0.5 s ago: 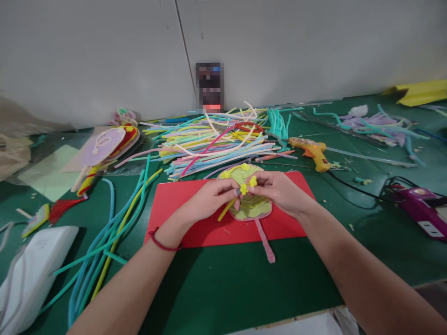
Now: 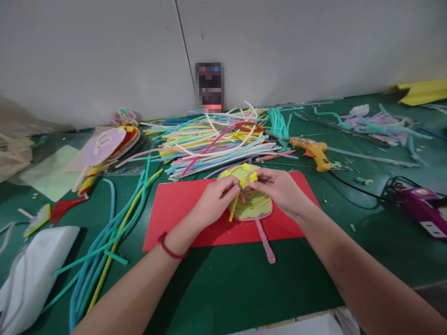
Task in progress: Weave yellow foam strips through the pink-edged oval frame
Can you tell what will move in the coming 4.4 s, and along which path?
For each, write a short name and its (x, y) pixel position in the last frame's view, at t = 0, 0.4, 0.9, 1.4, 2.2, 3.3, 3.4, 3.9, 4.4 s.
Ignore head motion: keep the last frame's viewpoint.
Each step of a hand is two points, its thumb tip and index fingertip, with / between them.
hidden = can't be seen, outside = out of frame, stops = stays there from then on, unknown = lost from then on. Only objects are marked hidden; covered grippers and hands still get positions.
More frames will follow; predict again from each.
yellow pipe cleaner strip: (243, 184) (242, 190) (241, 192) (243, 191) (243, 187) (240, 193) (240, 193) (242, 190) (244, 187)
left hand: (239, 187)/(240, 196) (233, 188)/(238, 190) (233, 197)/(235, 203) (236, 194)/(231, 203) (236, 187)/(237, 193) (234, 196)/(231, 202) (233, 197)/(230, 204) (235, 190)/(232, 198) (236, 185)/(235, 195)
right hand: (246, 186)/(246, 183) (243, 194)/(244, 192) (244, 197)/(242, 195) (243, 193)/(243, 190) (244, 181)/(245, 191) (242, 195)/(246, 200) (242, 196)/(247, 201) (243, 187)/(246, 193) (245, 184)/(245, 189)

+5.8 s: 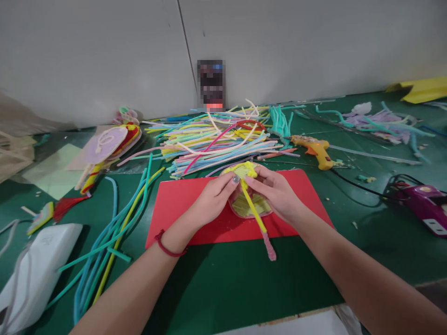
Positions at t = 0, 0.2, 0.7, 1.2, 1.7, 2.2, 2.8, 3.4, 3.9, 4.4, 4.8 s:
left hand: (238, 179)/(236, 194) (242, 183)/(241, 190) (240, 181)/(240, 191) (236, 184)/(238, 189) (234, 183)/(241, 182) (234, 181)/(234, 182) (236, 185)/(237, 189) (236, 186)/(235, 190) (236, 186)/(235, 192) (230, 189)/(234, 192) (232, 188)/(235, 193)
right hand: (244, 179)/(245, 180) (244, 177)/(248, 180) (245, 176)/(250, 182) (245, 176)/(245, 174) (244, 176)/(246, 179) (244, 176)/(246, 178) (243, 179)/(245, 181) (243, 181)/(241, 183) (247, 185)/(244, 190) (249, 183)/(246, 193) (249, 184)/(243, 191)

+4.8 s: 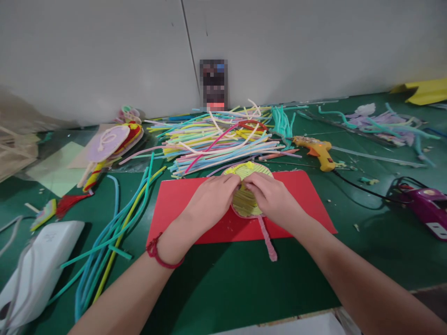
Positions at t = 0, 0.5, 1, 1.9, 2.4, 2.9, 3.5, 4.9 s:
left hand: (234, 188)/(236, 193) (235, 186)/(240, 188) (234, 186)/(240, 189) (239, 184)/(237, 194) (240, 183)/(238, 192) (236, 178)/(236, 187) (238, 183)/(235, 193) (237, 183)/(236, 192)
right hand: (250, 184)/(244, 191) (251, 181)/(246, 187) (249, 181)/(246, 187) (245, 181)/(246, 187) (245, 179)/(246, 184) (246, 180)/(247, 185) (245, 182)/(244, 189) (252, 170)/(245, 175)

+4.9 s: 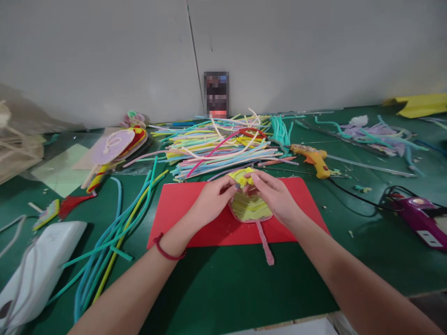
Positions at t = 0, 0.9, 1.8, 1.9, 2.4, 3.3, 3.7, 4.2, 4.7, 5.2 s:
yellow pipe cleaner strip: (242, 181) (253, 175) (252, 176) (252, 177) (252, 180) (253, 181) (253, 183) (250, 180) stops
left hand: (237, 188)/(236, 196) (249, 179)/(251, 186) (247, 186)/(249, 185) (248, 186)/(250, 187) (249, 188)/(252, 192) (252, 189)/(250, 199) (251, 190)/(249, 201) (240, 181)/(243, 184) (249, 188)/(253, 191) (246, 183)/(248, 193)
right hand: (252, 176)/(245, 180) (256, 172)/(255, 179) (259, 180)/(256, 186) (259, 180)/(256, 186) (257, 184)/(254, 192) (258, 181)/(259, 192) (258, 184)/(259, 194) (257, 183)/(260, 193) (257, 180)/(256, 188) (258, 175)/(259, 183)

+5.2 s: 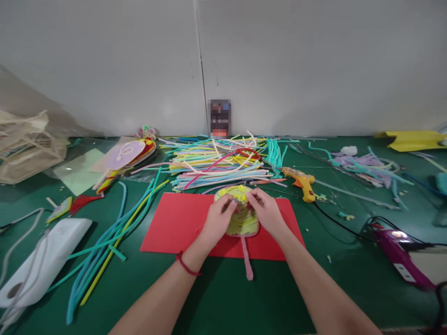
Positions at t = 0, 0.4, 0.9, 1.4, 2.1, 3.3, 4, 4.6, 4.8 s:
yellow pipe cleaner strip: (240, 196) (240, 197) (240, 197) (237, 195) (240, 196) (235, 208) (237, 198) stops
right hand: (246, 194)/(247, 201) (244, 198)/(245, 204) (244, 195)/(248, 207) (240, 200)/(242, 200) (245, 195)/(245, 198) (241, 203)/(240, 208) (242, 201)/(240, 206) (246, 200)/(243, 200) (243, 202)/(241, 206)

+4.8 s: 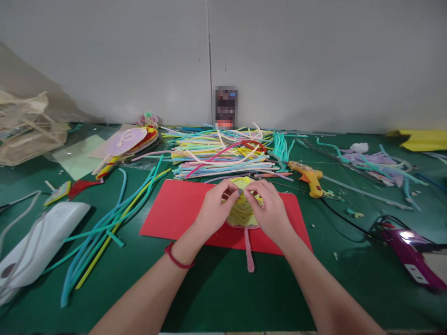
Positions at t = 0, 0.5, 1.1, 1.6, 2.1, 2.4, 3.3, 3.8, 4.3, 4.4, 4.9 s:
left hand: (239, 191)/(239, 195) (237, 193)/(239, 199) (234, 194)/(238, 200) (236, 190)/(237, 196) (234, 192)/(238, 197) (233, 195)/(237, 201) (236, 189)/(237, 195) (230, 184)/(231, 188) (232, 186)/(239, 192) (234, 187)/(239, 192) (239, 192)/(239, 196)
right hand: (247, 192)/(244, 196) (247, 193)/(244, 199) (246, 193)/(245, 198) (246, 191)/(244, 193) (246, 193)/(244, 196) (245, 194)/(244, 198) (242, 195)/(244, 196) (267, 178)/(265, 171) (249, 186)/(251, 191) stops

